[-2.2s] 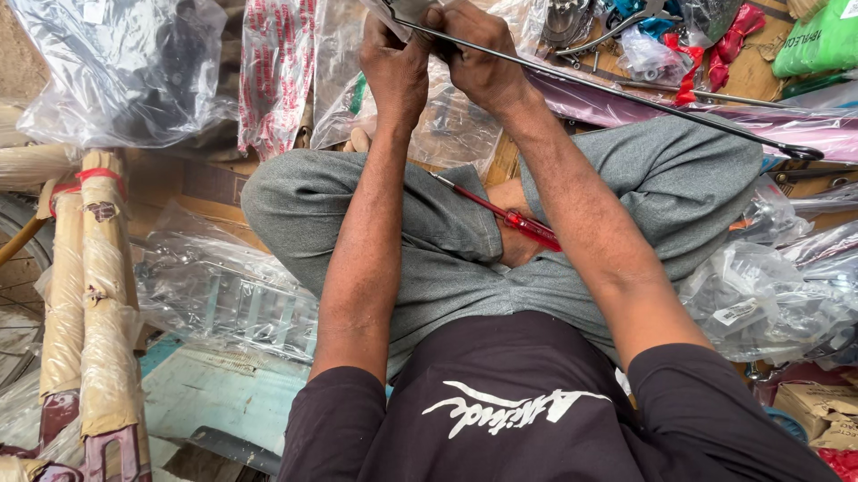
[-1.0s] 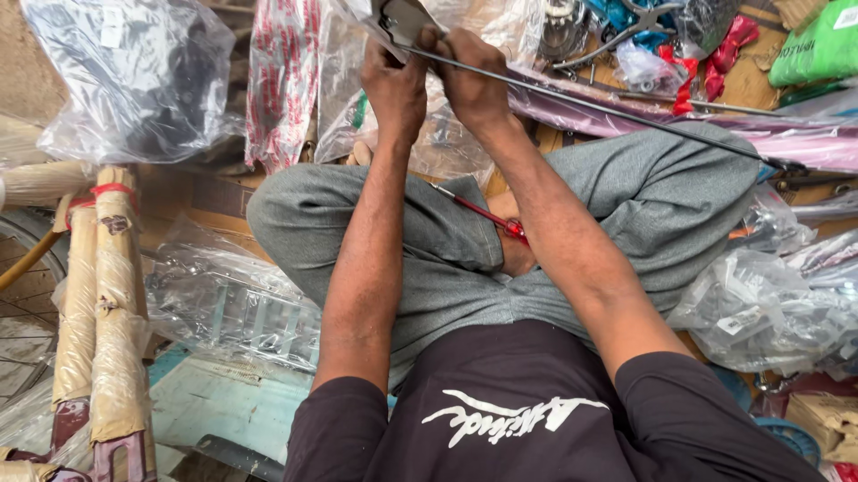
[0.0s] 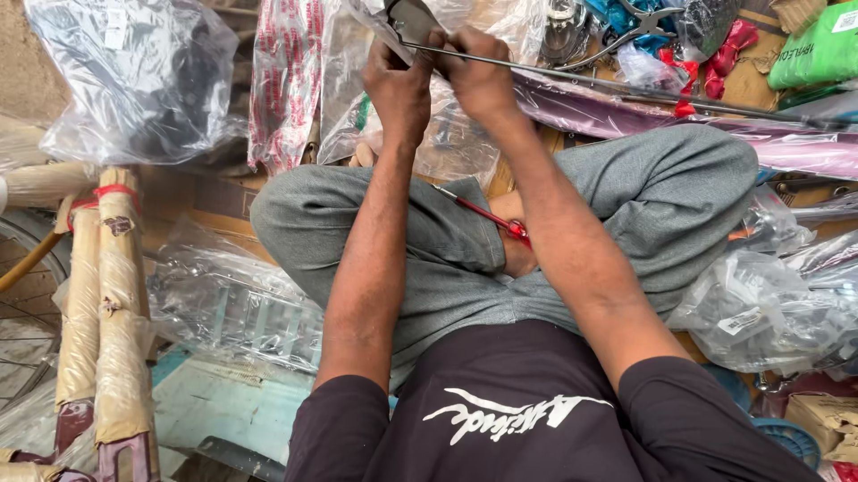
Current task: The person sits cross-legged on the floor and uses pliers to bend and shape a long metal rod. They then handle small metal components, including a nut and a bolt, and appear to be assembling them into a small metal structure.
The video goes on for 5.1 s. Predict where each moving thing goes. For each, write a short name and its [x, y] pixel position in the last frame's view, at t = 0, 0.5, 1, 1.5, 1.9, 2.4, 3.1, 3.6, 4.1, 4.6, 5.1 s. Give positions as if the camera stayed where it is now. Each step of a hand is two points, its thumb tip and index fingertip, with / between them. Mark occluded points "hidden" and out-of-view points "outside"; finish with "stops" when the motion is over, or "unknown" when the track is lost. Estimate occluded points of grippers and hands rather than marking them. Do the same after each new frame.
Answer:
left hand: [433, 34]/[420, 40] [430, 34]/[418, 38] [433, 37]/[418, 48] [433, 34]/[417, 47] [433, 40]/[418, 47] [437, 40]/[420, 50] [436, 38]/[420, 52] [436, 38]/[422, 44] [437, 38]/[423, 50] [443, 40]/[424, 55] [446, 41]/[425, 57]

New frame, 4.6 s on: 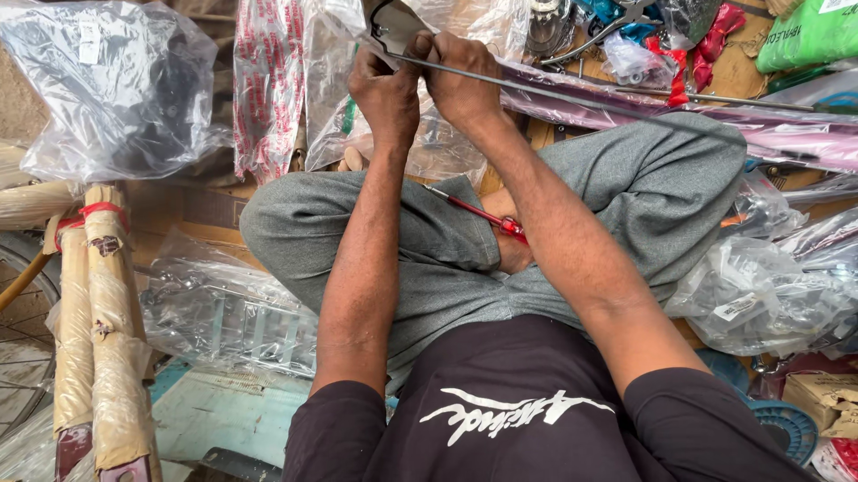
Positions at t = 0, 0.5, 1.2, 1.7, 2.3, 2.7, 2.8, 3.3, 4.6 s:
plastic-wrapped mudguard with black wire stays: [395, 27] [401, 33] [403, 28] [404, 30] [396, 32] [399, 30] [400, 35] [403, 36] [421, 59]
steel pliers: [619, 20] [619, 20] [619, 20] [619, 20] [619, 20] [619, 20] [619, 20] [619, 20] [615, 53]
left hand: [424, 46]/[406, 61] [427, 47]/[407, 64] [429, 48]/[409, 62] [431, 51]/[405, 71] [426, 53]/[408, 63] [428, 52]/[407, 62] [430, 53]/[408, 62] [433, 54]/[413, 57] [474, 100]/[453, 83]
right hand: [426, 51]/[438, 68] [425, 51]/[439, 66] [428, 51]/[443, 61] [431, 56]/[442, 65] [423, 58]/[441, 73] [429, 56]/[443, 67] [428, 57]/[441, 71] [433, 58]/[445, 67] [605, 57]/[609, 33]

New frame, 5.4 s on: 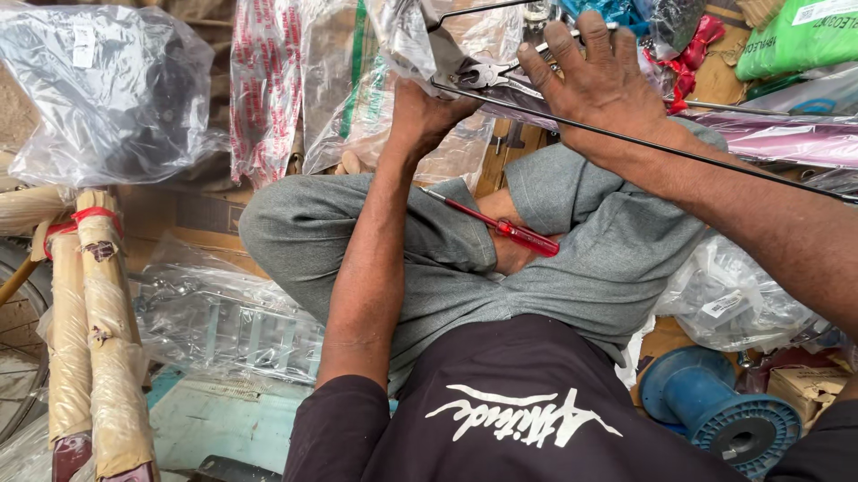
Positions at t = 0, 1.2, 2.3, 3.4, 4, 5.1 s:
right hand: [562, 96]/[536, 52] [541, 120]/[533, 66] [535, 111]/[531, 61] [549, 97]/[534, 46] [549, 101]/[539, 53] [534, 116]/[523, 57]

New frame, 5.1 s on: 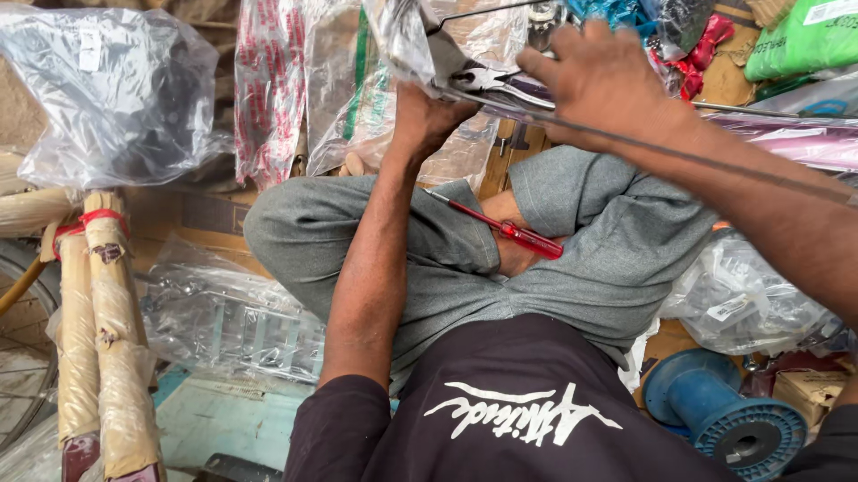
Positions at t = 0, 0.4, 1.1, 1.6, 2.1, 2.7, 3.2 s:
right hand: [537, 114]/[524, 54] [542, 108]/[523, 51] [538, 113]/[530, 53] [547, 96]/[531, 53] [547, 81]/[519, 45] [538, 96]/[529, 46] [537, 90]/[533, 43]

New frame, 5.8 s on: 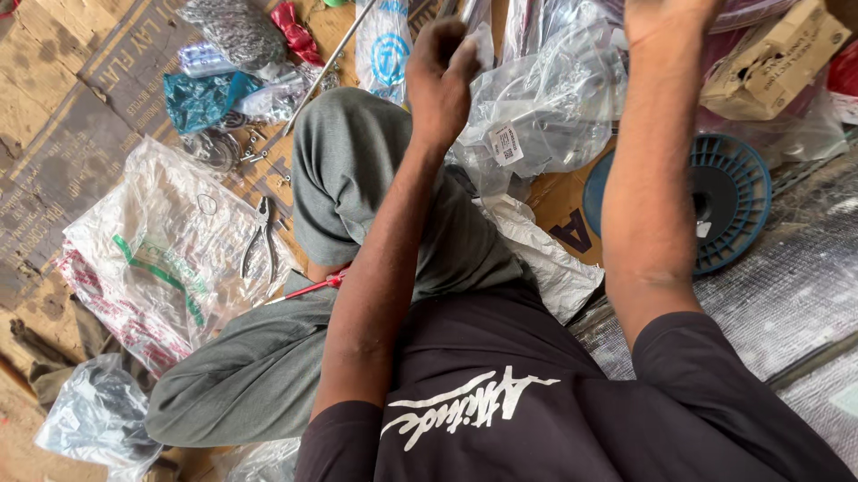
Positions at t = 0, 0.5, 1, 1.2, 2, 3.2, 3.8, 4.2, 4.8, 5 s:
long plastic sleeve with blue logos: [385, 51] [385, 51] [385, 51] [361, 41] [311, 125] [134, 299] [192, 315] [89, 341] [95, 361] [83, 305]
left hand: [469, 44]/[462, 33] [489, 162]/[477, 134] [476, 135]/[481, 124] [386, 70]/[385, 62] [345, 182]/[334, 177] [242, 281]/[244, 281] [144, 192]/[137, 200] outside [30, 443]/[26, 423] [51, 447]/[43, 425]

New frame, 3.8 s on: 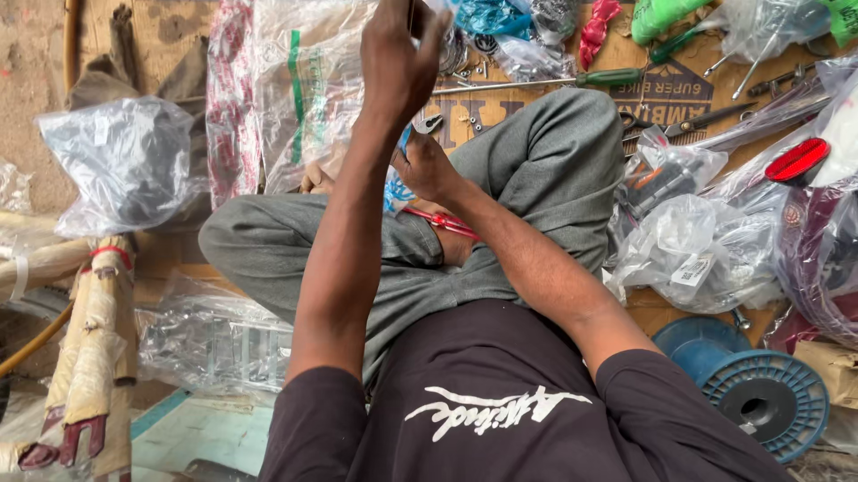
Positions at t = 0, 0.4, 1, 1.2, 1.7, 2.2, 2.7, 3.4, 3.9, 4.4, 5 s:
long plastic sleeve with blue logos: [409, 134] [328, 80] [284, 95] [312, 48] [513, 15] [344, 118] [319, 171] [226, 196] [129, 255] [199, 275] [199, 275]
pair of thin silver rods with fittings: hidden hidden hidden [266, 103] [224, 93] [269, 59] stops
small clear bag of bolts and metal parts: [767, 27] [767, 27] [767, 27] [767, 27] [767, 27] [767, 27] [767, 27] [767, 27] [767, 27] [724, 53] [718, 68]
left hand: [431, 15]/[413, 14] [151, 1]/[184, 1] [122, 101]/[134, 84] [126, 118]/[135, 97] [203, 93]/[208, 88] [334, 139]/[373, 129] [348, 192]/[368, 177] [263, 212]/[216, 184] [158, 287]/[149, 292] [195, 302]/[182, 314] [238, 131]/[229, 122]
right hand: [383, 149]/[386, 118] [402, 153]/[406, 118] [448, 125]/[450, 121] [590, 53]/[595, 46] outside [385, 196]/[372, 177] [352, 191]/[344, 151] [279, 188]/[268, 154] [578, 15]/[574, 11] [699, 54]/[726, 62] [726, 81]/[692, 105]

